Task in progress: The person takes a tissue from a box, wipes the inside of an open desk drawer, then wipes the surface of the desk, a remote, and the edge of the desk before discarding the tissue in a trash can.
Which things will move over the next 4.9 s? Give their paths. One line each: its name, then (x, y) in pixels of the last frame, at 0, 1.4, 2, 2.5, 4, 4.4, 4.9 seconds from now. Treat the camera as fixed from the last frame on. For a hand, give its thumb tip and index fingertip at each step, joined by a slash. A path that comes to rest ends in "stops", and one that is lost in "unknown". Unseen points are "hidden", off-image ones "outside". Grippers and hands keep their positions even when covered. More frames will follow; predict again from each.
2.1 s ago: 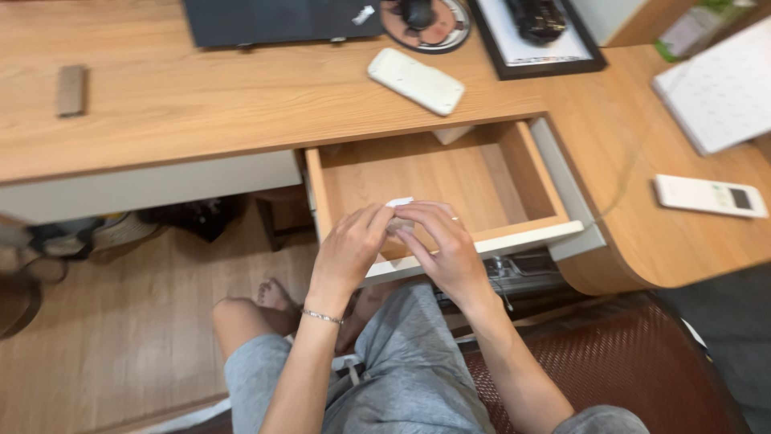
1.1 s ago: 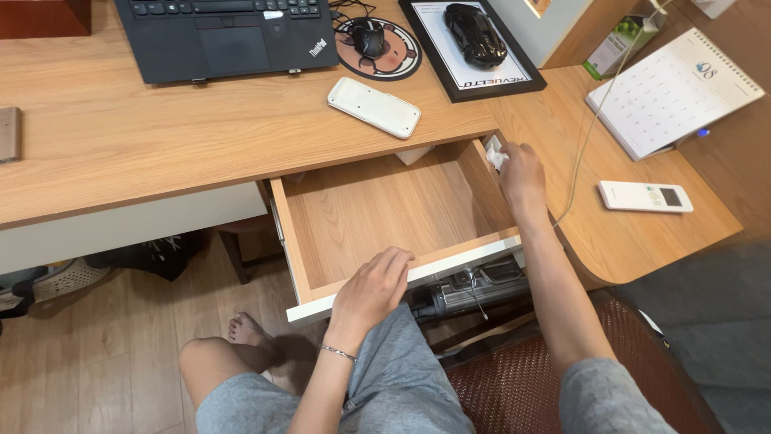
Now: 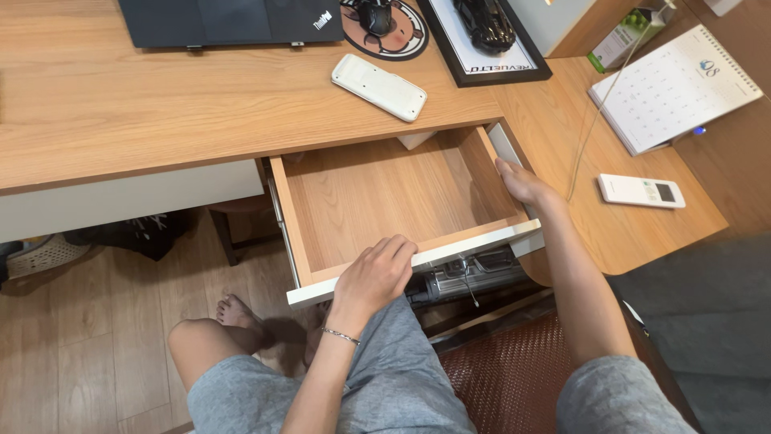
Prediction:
crumpled white tissue: (499, 163) (501, 162) (491, 233) (343, 279) (511, 222) (498, 224) (434, 227)
left hand: (408, 263)/(407, 254) (406, 270)/(405, 260) (391, 268)/(391, 263) (233, 305)/(226, 297) (342, 301)/(333, 286) (354, 285)/(347, 272) (346, 269)/(335, 269)
right hand: (499, 160)/(499, 162) (499, 166)/(499, 158) (499, 239)/(495, 223) (350, 291)/(334, 274) (516, 232)/(508, 220) (502, 234)/(496, 223) (440, 239)/(431, 231)

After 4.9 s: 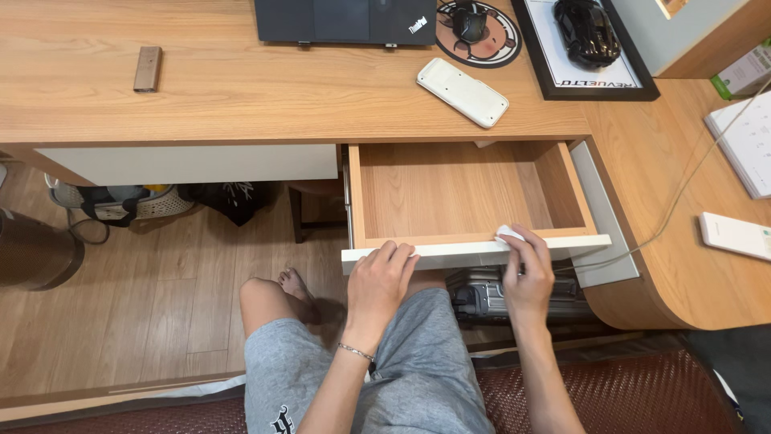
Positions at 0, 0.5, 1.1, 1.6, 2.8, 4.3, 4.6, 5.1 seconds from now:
crumpled white tissue: (508, 234) (500, 215) (488, 188) (488, 162) (485, 177) (228, 258) (121, 286) outside
wooden drawer with white front: (467, 203) (471, 199) (466, 189) (461, 176) (459, 175) (343, 258) hidden hidden
left hand: (417, 257)/(407, 254) (419, 239)/(409, 237) (410, 230)/(412, 207) (410, 238)/(411, 196) (399, 238)/(417, 191) (149, 298)/(150, 287) outside outside
right hand: (513, 247)/(505, 237) (505, 226)/(498, 218) (494, 198)/(487, 190) (495, 170)/(489, 164) (491, 184)/(493, 171) (239, 250)/(229, 242) (131, 278)/(120, 271) outside

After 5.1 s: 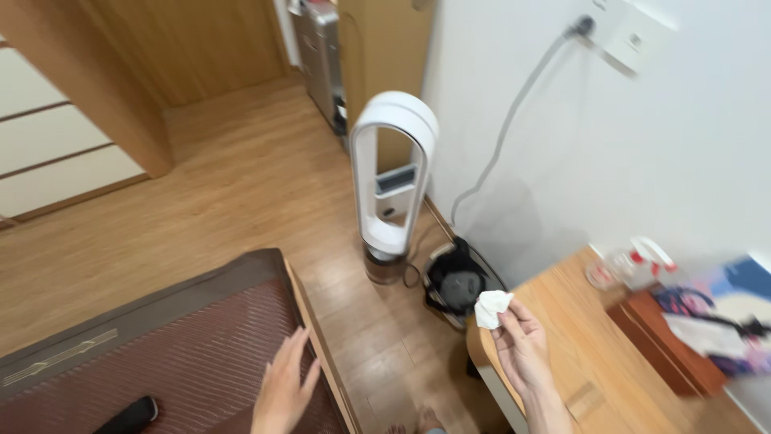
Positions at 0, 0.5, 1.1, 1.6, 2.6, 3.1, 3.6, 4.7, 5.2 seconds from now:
crumpled white tissue: (492, 309) (346, 215) (261, 132) (283, 112) (340, 112) (365, 114) hidden hidden hidden
left hand: (320, 360)/(307, 324) (268, 278)/(250, 251) (217, 167)/(200, 148) (224, 98)/(218, 89) (275, 85)/(271, 83) (289, 88)/(287, 81) (297, 105)/(295, 99) (257, 97)/(250, 90) (207, 129)/(189, 127)
right hand: (505, 311)/(497, 296) (358, 210)/(349, 201) (268, 128)/(264, 126) (287, 108)/(290, 110) (340, 111)/(344, 111) (360, 116)/(362, 112) (356, 125)/(357, 122) (294, 119)/(296, 123) (254, 86)/(266, 93)

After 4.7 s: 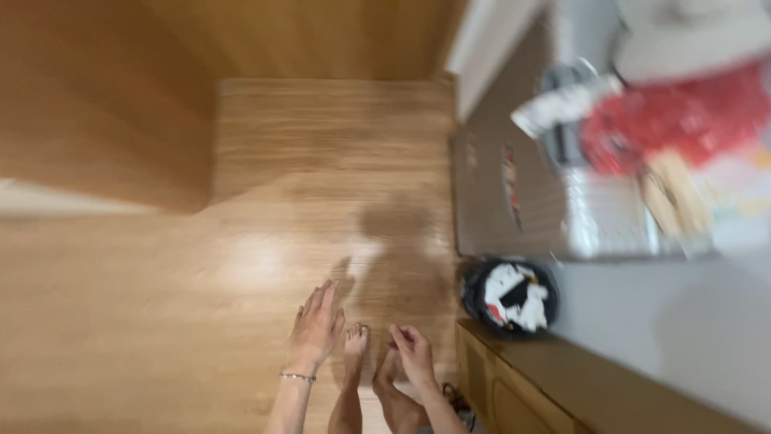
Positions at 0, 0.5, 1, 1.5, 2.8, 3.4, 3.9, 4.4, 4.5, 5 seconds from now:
left hand: (343, 312)/(335, 280) outside outside outside outside outside outside outside outside outside
right hand: (397, 329)/(396, 333) (342, 332)/(361, 363) outside outside outside outside outside outside outside outside

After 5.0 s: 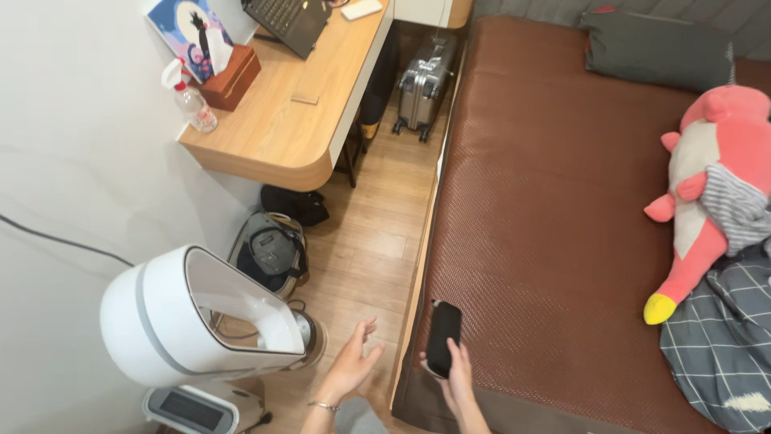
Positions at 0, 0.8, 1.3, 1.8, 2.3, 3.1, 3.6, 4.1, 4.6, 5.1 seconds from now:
black zippered glasses case: (443, 339) (370, 178) (358, 77) (357, 39) (356, 37) (367, 40) (369, 36) (381, 44) stops
left hand: (382, 347)/(373, 321) (382, 153)/(371, 157) (357, 43)/(361, 63) (361, 7)/(351, 21) (362, 1)/(344, 16) (372, 5)/(352, 18) (375, 2)/(355, 13) (385, 15)/(365, 23) (389, 19)/(369, 23) (392, 20)/(377, 28)
right hand: (452, 341)/(446, 338) (386, 180)/(386, 166) (406, 79)/(403, 80) (408, 43)/(404, 48) (388, 44)/(388, 51) (377, 51)/(372, 51) (382, 48)/(379, 51) (388, 52)/(379, 61) (385, 39)/(369, 53) (397, 48)/(381, 58)

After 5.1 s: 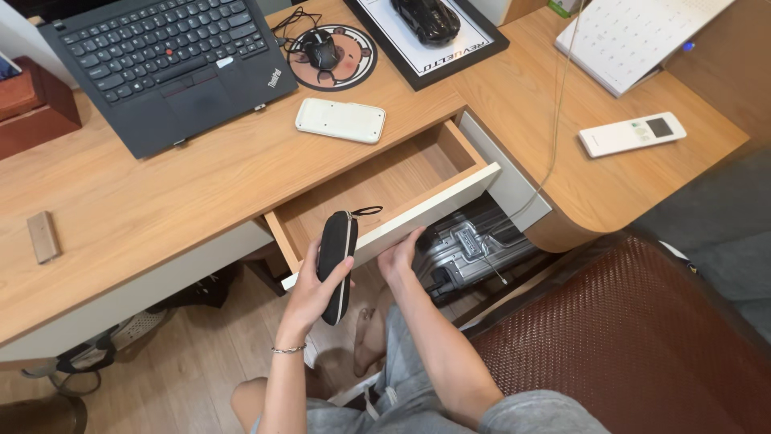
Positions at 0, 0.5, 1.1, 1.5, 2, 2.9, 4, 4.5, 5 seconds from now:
wooden drawer with white front: (383, 199) (381, 194) (382, 226) stops
black zippered glasses case: (336, 266) (325, 267) (329, 278) (319, 287) (282, 284) (277, 278) (287, 259) (349, 243) (343, 240)
left hand: (352, 262)/(334, 234) (327, 257)/(327, 237) (338, 286)/(314, 237) (331, 277)/(311, 238) (270, 256)/(276, 246) (285, 284)/(285, 262) (277, 271)/(269, 245) (360, 292)/(313, 221) (363, 294)/(325, 214)
right hand: (425, 227)/(400, 213) (431, 241)/(402, 236) (370, 277)/(371, 247) (340, 262)/(343, 254) (324, 346)/(323, 339) (323, 297)/(297, 284) (338, 301)/(343, 292) (378, 264)/(371, 272) (379, 260)/(375, 267)

